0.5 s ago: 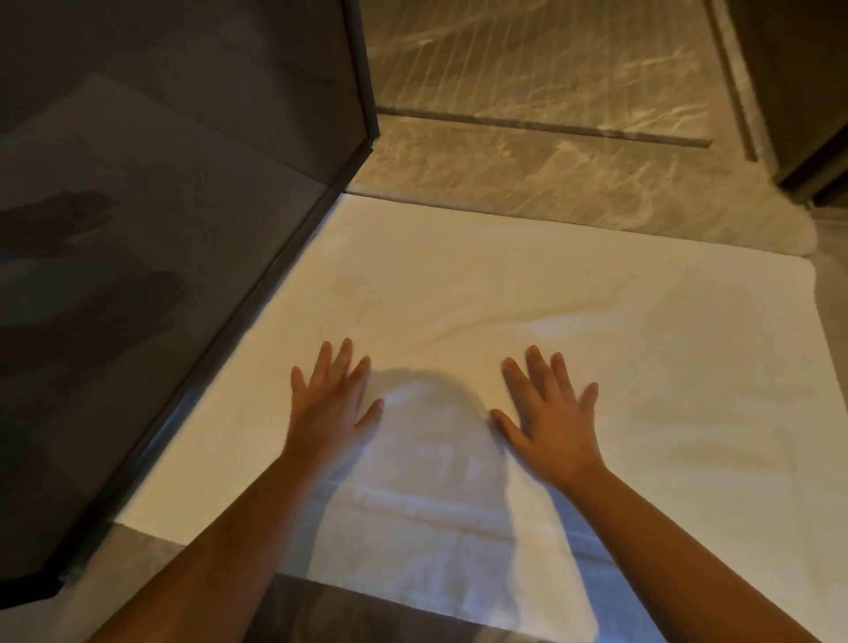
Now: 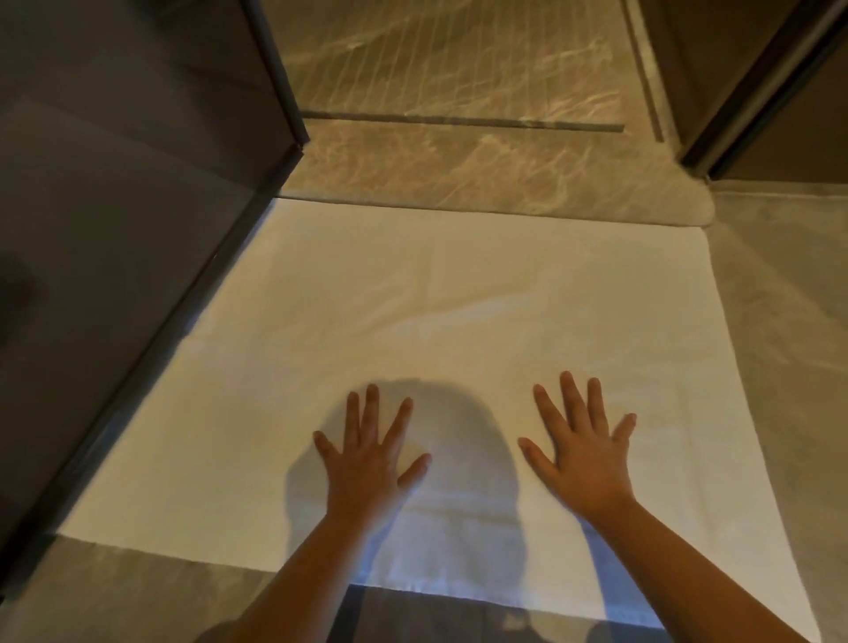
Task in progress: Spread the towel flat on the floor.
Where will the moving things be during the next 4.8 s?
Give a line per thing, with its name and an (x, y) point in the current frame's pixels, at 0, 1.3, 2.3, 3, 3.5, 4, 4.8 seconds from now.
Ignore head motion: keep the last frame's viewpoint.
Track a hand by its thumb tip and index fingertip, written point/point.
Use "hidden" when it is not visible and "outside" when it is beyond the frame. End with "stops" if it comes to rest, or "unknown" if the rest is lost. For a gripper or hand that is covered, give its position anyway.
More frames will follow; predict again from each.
left hand: (426, 453)/(399, 395) (402, 407)/(380, 346) (371, 419)/(341, 371) (382, 434)/(343, 372) (385, 439)/(347, 371) (382, 430)/(344, 370) (425, 539)/(423, 498)
right hand: (521, 435)/(535, 388) (551, 441)/(568, 387) (430, 396)/(417, 359) (470, 318)/(485, 286) (518, 301)/(535, 275) (545, 368)/(559, 330) (644, 519)/(651, 470)

